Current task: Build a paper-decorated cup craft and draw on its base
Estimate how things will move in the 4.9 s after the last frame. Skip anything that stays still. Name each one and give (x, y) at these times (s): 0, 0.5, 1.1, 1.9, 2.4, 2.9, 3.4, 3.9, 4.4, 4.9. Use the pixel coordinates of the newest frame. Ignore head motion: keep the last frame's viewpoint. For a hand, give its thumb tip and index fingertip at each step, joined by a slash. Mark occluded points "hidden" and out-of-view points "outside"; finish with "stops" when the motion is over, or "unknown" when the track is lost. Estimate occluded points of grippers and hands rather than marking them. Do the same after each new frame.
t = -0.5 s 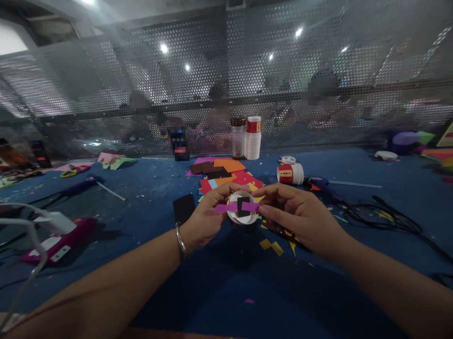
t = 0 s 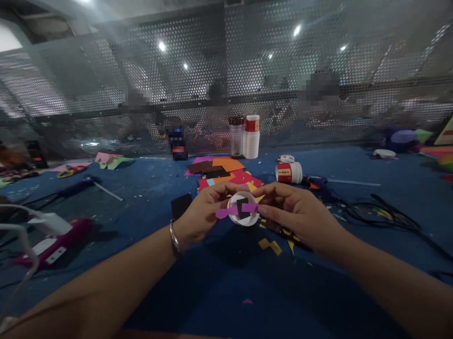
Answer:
white paper cup base: (243, 209) (242, 210) (242, 212) (241, 212) (243, 214) (240, 214) (238, 213) (239, 212) (228, 223) (230, 226)
purple paper strip with black buckle: (240, 209) (239, 210) (239, 217) (236, 216) (237, 218) (239, 216) (238, 215) (239, 216) (246, 198) (246, 196)
left hand: (250, 203)/(247, 194) (243, 190)/(249, 201) (242, 195)/(255, 205) (239, 196)/(253, 203) (242, 198)/(254, 208) (240, 200)/(253, 207) (239, 199)/(252, 204) (240, 199)/(252, 207) (235, 206)/(241, 209) (253, 204)/(249, 203)
right hand: (254, 209)/(248, 199) (253, 217)/(248, 207) (255, 217)/(249, 200) (258, 212)/(249, 200) (255, 214)/(247, 203) (257, 212)/(250, 202) (260, 214)/(252, 209) (256, 216)/(256, 218) (261, 204)/(265, 206) (257, 206)/(262, 208)

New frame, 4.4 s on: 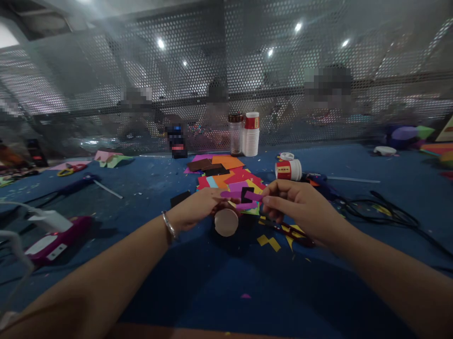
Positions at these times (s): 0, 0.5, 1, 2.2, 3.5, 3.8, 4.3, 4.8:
white paper cup base: (226, 220) (229, 223) (229, 223) (230, 216) (243, 198) (245, 196) (244, 197) (241, 195)
left hand: (234, 203)/(240, 206) (252, 200)/(248, 200) (248, 204)/(245, 208) (222, 211)/(225, 211) (258, 209)/(253, 201) (257, 205)/(252, 198) (251, 200)/(241, 205) (249, 196)/(240, 199)
right hand: (260, 201)/(264, 203) (256, 203)/(261, 205) (253, 205)/(259, 210) (254, 202)/(261, 206) (253, 201)/(260, 207) (249, 202)/(261, 213) stops

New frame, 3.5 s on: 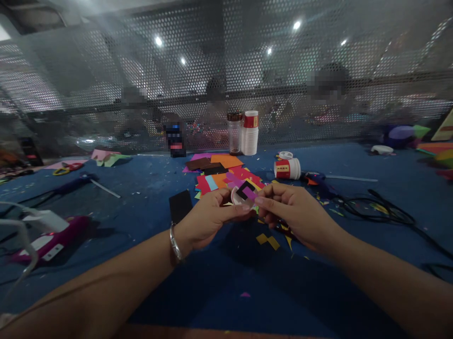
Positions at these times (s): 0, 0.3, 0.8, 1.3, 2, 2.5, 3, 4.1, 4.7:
left hand: (257, 208)/(252, 200) (256, 204)/(251, 196) (251, 199)/(240, 204) (248, 195)/(239, 197) (252, 201)/(250, 201) (248, 195)/(245, 197) (242, 188)/(242, 193) (244, 188)/(243, 195) (255, 199)/(246, 205)
right hand: (252, 200)/(259, 206) (248, 201)/(260, 212) (248, 202)/(259, 210) (249, 202)/(257, 211) (250, 203)/(250, 195) (251, 204)/(256, 209) (251, 206)/(257, 209) (250, 204)/(259, 209) (248, 209)/(252, 186)

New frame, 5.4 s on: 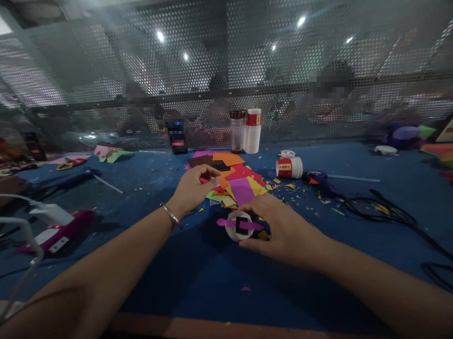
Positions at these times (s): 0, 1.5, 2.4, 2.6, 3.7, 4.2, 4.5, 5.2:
white paper cup base: (239, 226) (238, 237) (238, 237) (238, 237) (241, 230) (241, 198) (239, 193) (247, 198)
purple paper strip with black buckle: (241, 225) (238, 235) (238, 235) (238, 235) (241, 229) (239, 196) (234, 189) (238, 195)
yellow paper sheet: (257, 188) (257, 188) (245, 187) (239, 174) (261, 177) (255, 187) (252, 191) (262, 178)
purple paper sheet: (241, 191) (232, 167) (220, 197) (219, 201) (219, 201) hidden hidden hidden
left hand: (219, 181)/(219, 177) (215, 166)/(216, 162) (230, 192)/(234, 183) (229, 183)/(229, 171) (236, 251)/(238, 224) (246, 212)/(244, 191) (246, 203)/(249, 191) (250, 209)/(247, 186)
right hand: (241, 242)/(235, 218) (269, 187)/(267, 191) (271, 188)/(269, 191) (272, 185)/(270, 187) (278, 177)/(278, 183) (270, 187)/(267, 192) (269, 191)/(262, 193) (278, 181)/(271, 178)

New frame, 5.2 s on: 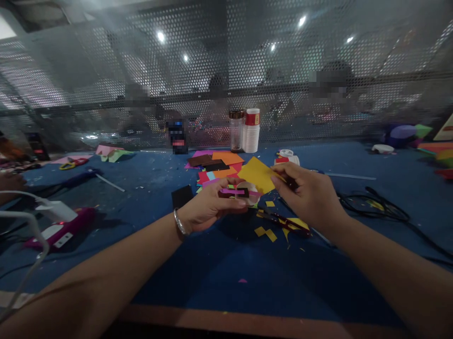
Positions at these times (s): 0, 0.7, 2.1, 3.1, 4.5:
purple paper strip with black buckle: (236, 192) (245, 186) (240, 194) (221, 192) hidden
yellow paper sheet: (258, 175) (258, 185) (264, 195) (239, 189) (239, 187)
left hand: (248, 206)/(245, 183) (247, 200)/(243, 179) (243, 195)/(244, 186) (224, 175)/(237, 175) (234, 188)/(241, 174)
right hand: (275, 178)/(268, 175) (262, 193)/(260, 197) (272, 186)/(261, 184) (268, 197)/(255, 196) (247, 197)/(242, 204)

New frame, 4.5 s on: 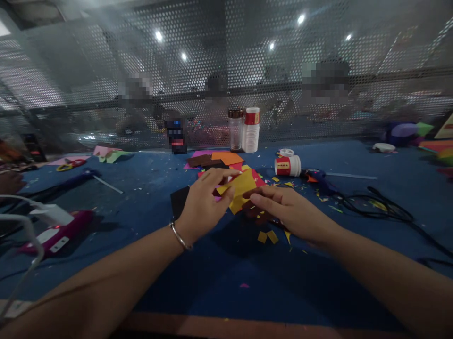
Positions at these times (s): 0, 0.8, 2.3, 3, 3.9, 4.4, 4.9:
white paper cup base: hidden (256, 187) (257, 192) (248, 190) (252, 195) (251, 199) (251, 199)
purple paper strip with black buckle: hidden hidden (246, 213) (234, 209) (231, 213) stops
yellow paper sheet: (239, 189) (254, 205) (241, 191) (234, 186) (237, 189) (235, 199) (234, 194)
left hand: (234, 189)/(242, 175) (246, 216)/(270, 208) (250, 194)/(262, 189) (245, 189)/(248, 189) (240, 185)/(248, 187) (234, 188)/(245, 190) (232, 187)/(246, 188)
right hand: (247, 199)/(243, 206) (256, 187)/(253, 191) (254, 188)/(253, 190) (252, 193)/(254, 185) (249, 207)/(249, 186) (251, 210)/(248, 189) (250, 210)/(246, 189)

